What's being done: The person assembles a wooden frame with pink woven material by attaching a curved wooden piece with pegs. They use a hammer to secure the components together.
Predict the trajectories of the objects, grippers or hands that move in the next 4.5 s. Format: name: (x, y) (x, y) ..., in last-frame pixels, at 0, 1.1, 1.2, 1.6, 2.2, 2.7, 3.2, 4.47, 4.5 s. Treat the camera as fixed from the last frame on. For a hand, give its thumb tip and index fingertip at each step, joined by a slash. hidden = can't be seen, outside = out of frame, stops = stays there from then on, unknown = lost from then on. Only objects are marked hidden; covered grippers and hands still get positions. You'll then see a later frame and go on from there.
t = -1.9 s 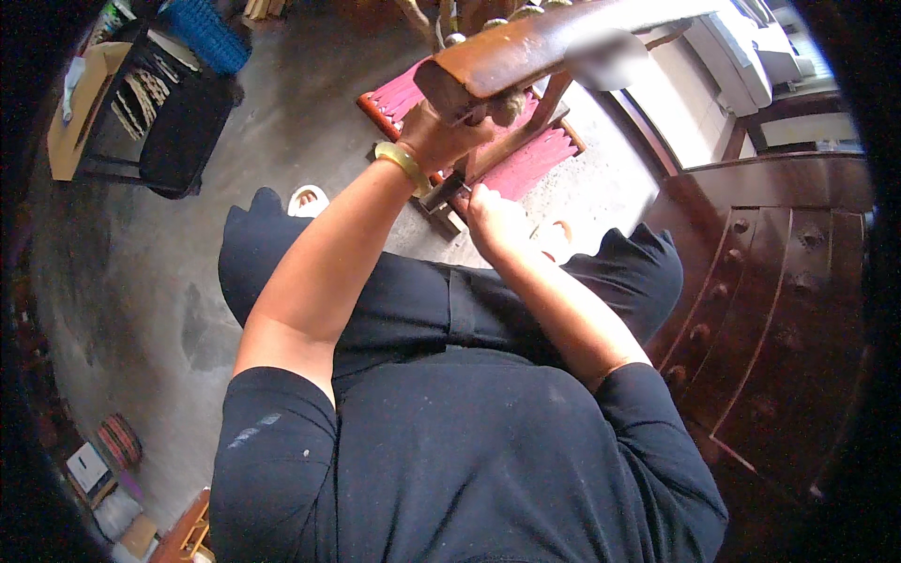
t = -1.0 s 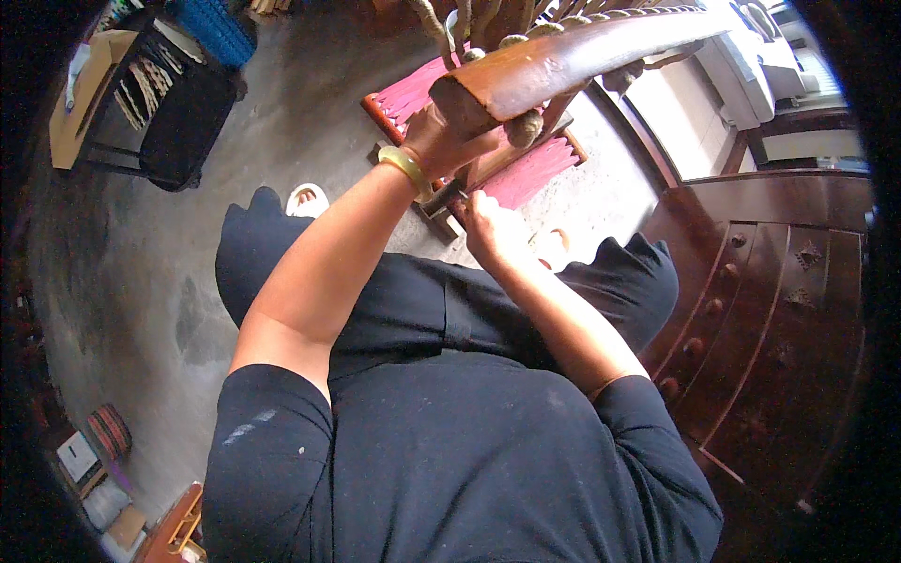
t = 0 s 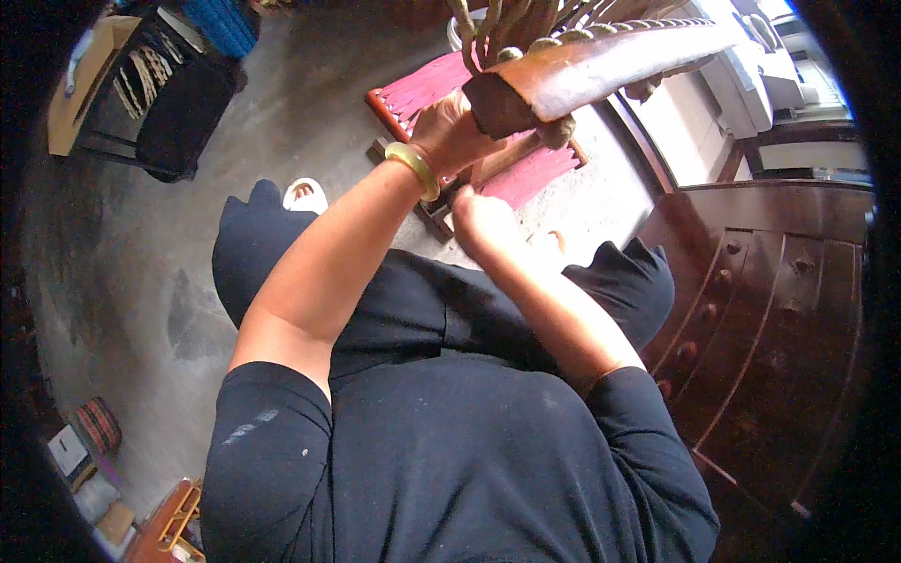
right hand: (462, 204)/(467, 205) (468, 196)/(476, 198) (469, 199)/(476, 202) (463, 208)/(468, 210) (469, 211)/(478, 207) (464, 214)/(474, 213) (467, 204)/(486, 207) (473, 220)/(475, 218) (473, 220)/(475, 218)

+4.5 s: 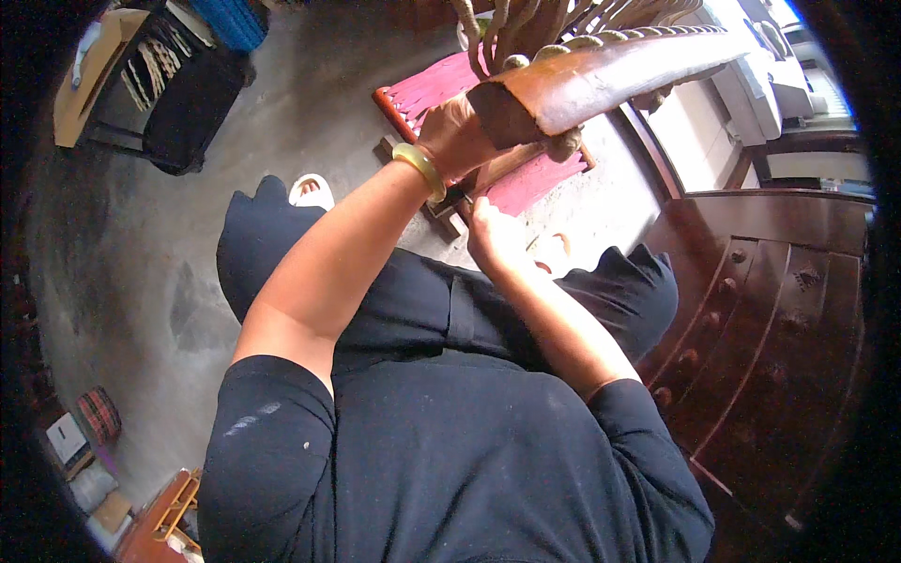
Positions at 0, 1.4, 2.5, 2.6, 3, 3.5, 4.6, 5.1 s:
wooden folding stool with rope seat: (542, 86) (546, 86) (553, 90) (551, 88) (551, 89) (555, 85) (559, 77) (559, 74)
small yellow-handled knife: (470, 201) (451, 205) hidden hidden (439, 219) (443, 223) (478, 202) (478, 201)
left hand: (509, 131)/(507, 108) (528, 140)/(507, 107) (521, 138)/(504, 107) (520, 137)/(506, 106) (518, 139)/(505, 111) (510, 131)/(500, 105) (527, 129)/(502, 101) (520, 125)/(503, 99)
right hand: (477, 222)/(479, 220) (466, 217)/(470, 212) (450, 213)/(454, 214) (445, 219)/(450, 219) (460, 222)/(463, 220) (463, 232)/(466, 228) (477, 221)/(482, 211) (482, 219)/(487, 214)

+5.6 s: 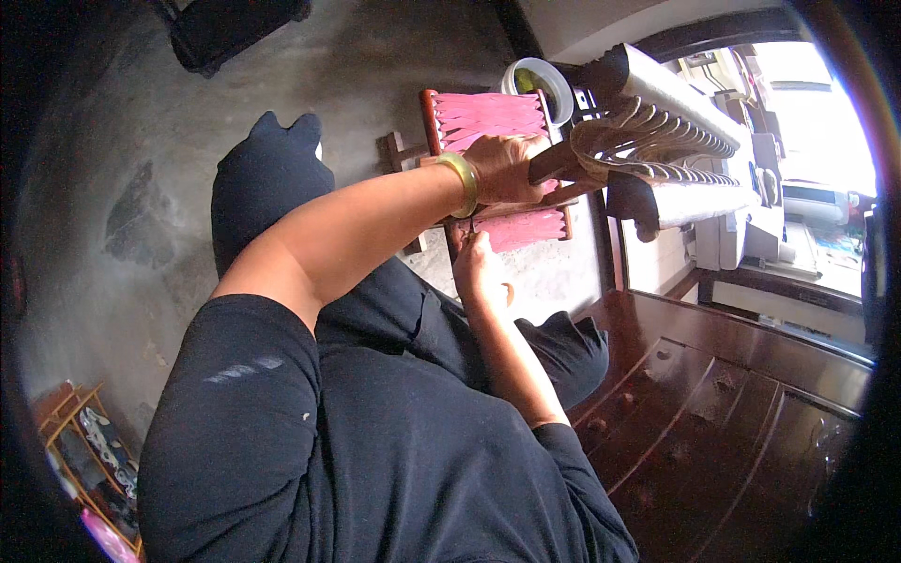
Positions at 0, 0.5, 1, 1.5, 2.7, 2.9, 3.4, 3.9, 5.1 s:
small yellow-handled knife: (472, 231) (475, 234) (459, 233) (457, 233) (451, 232) (455, 227) (465, 222) (463, 222) (420, 238)
right hand: (462, 239)/(473, 244) (471, 241)/(481, 244) (459, 244)/(467, 245) (459, 244)/(467, 243) (450, 251)/(456, 247) (455, 241)/(462, 242) (461, 239)/(467, 238) (458, 239)/(465, 235) (430, 259)/(435, 255)

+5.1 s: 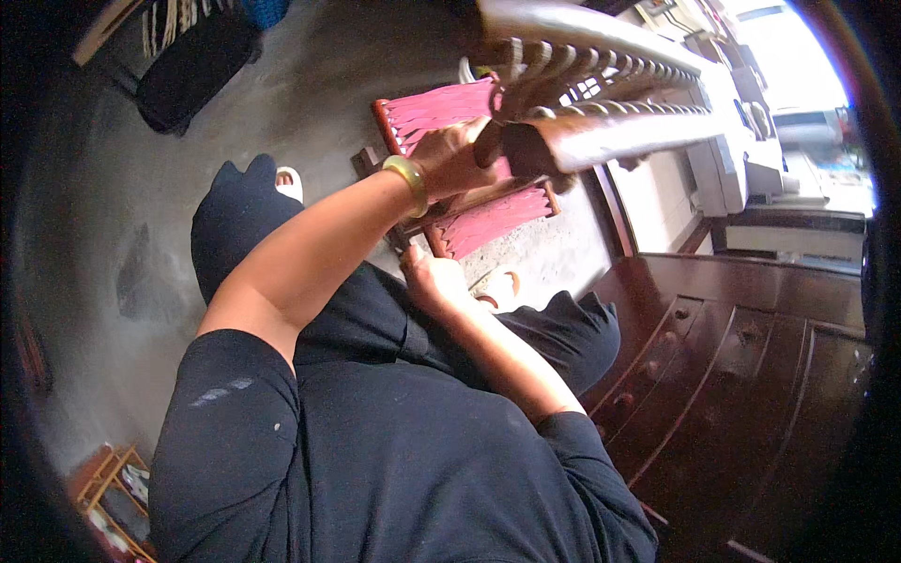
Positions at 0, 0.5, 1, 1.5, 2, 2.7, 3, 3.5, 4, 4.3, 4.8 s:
wooden folding stool with rope seat: (546, 129) (512, 104) (496, 97) (496, 97) (496, 97) (512, 117) (535, 132) (551, 141) stops
small yellow-handled knife: (405, 245) (483, 250) (480, 249) (475, 247) (460, 247) (448, 239) (451, 216) (445, 218) (415, 230) (441, 222) (446, 220)
left hand: (494, 165)/(491, 137) (482, 172)/(477, 138) (387, 238)/(386, 198) (397, 240)/(400, 194) (389, 234)/(377, 197) (407, 229)/(397, 205) (415, 231)/(405, 224) (425, 235)/(416, 236) stops
right hand: (418, 264)/(423, 259) (481, 265)/(494, 267) (478, 265)/(488, 265) (474, 265)/(485, 262) (460, 261)/(469, 259) (452, 253)/(459, 251) (449, 229)/(459, 230) (448, 225)/(456, 232) (425, 246)/(436, 245) (447, 237)/(456, 235) (447, 233)/(456, 234)

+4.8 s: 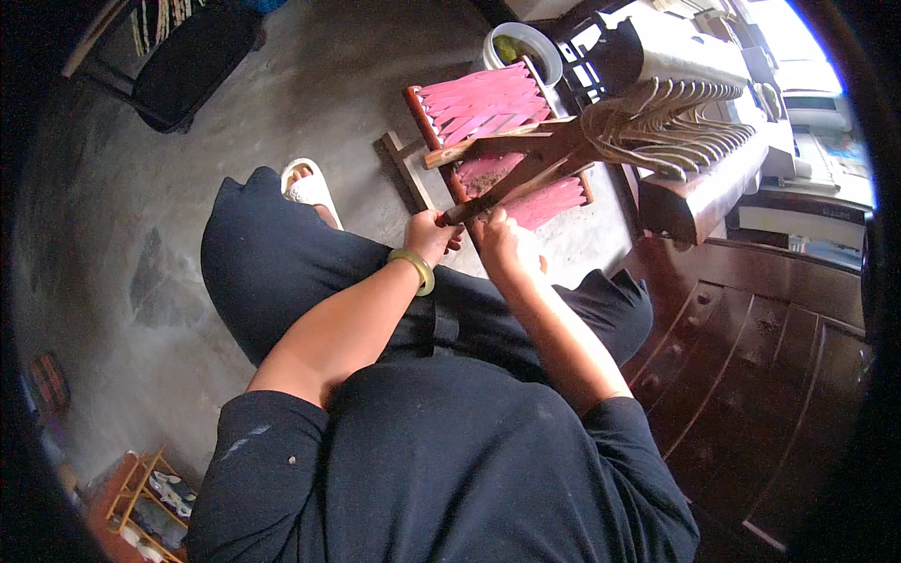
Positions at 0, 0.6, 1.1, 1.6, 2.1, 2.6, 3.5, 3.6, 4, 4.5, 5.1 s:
wooden folding stool with rope seat: (598, 138) (597, 135) (594, 131) (587, 138) (570, 123) (558, 89) (566, 82) (569, 82) (560, 80) (556, 81) (561, 87)
small yellow-handled knife: (486, 214) (468, 215) (467, 211) (477, 230) (542, 231) (588, 204) (578, 194) (575, 193) (564, 190) (601, 185) (566, 181)
left hand: (462, 226)/(457, 227) (460, 224)/(455, 225) (462, 222)/(457, 225) (461, 221)/(456, 226) (473, 259)/(462, 257) (564, 203)/(553, 151) (531, 196)/(521, 179) stops
right hand: (487, 227)/(496, 227) (477, 227)/(486, 231) (477, 224)/(485, 224) (487, 245)/(492, 240) (545, 248)/(551, 252) (590, 222)/(593, 220) (577, 205)/(580, 210) (576, 206)/(577, 209) (568, 206)/(567, 208) (597, 198)/(598, 200) (565, 194)/(569, 198)

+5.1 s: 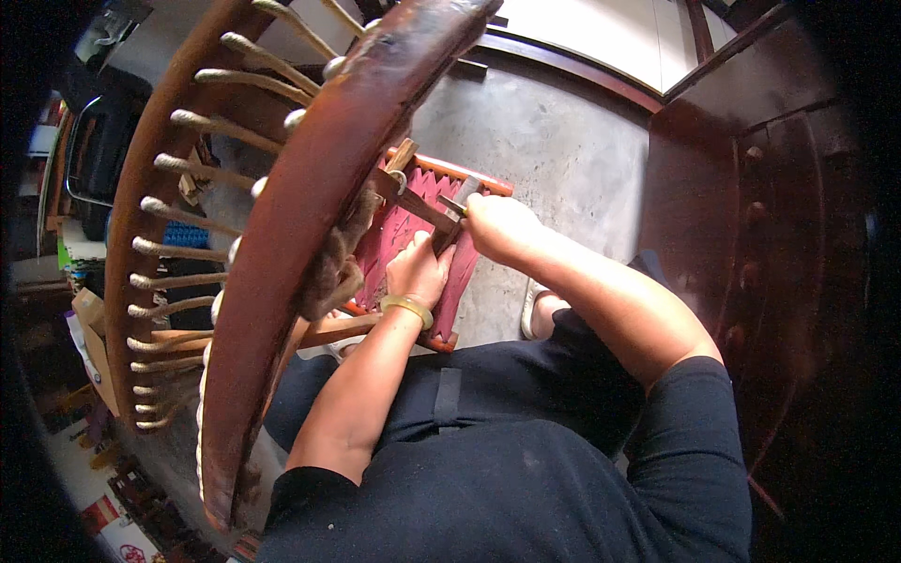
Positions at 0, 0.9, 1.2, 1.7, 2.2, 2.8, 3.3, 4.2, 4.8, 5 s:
small yellow-handled knife: (460, 210) (498, 170) (460, 219) (464, 206) (506, 153) (513, 152) (456, 211) (520, 154) (517, 170) (470, 211)
right hand: (468, 225)/(480, 219) (501, 194)/(508, 189) (484, 229)/(487, 226) (487, 214)/(492, 206) (514, 179)/(520, 175) (512, 184)/(519, 176) (480, 221)/(482, 218) (528, 177)/(534, 173) (517, 185)/(523, 182) (493, 221)/(495, 217)

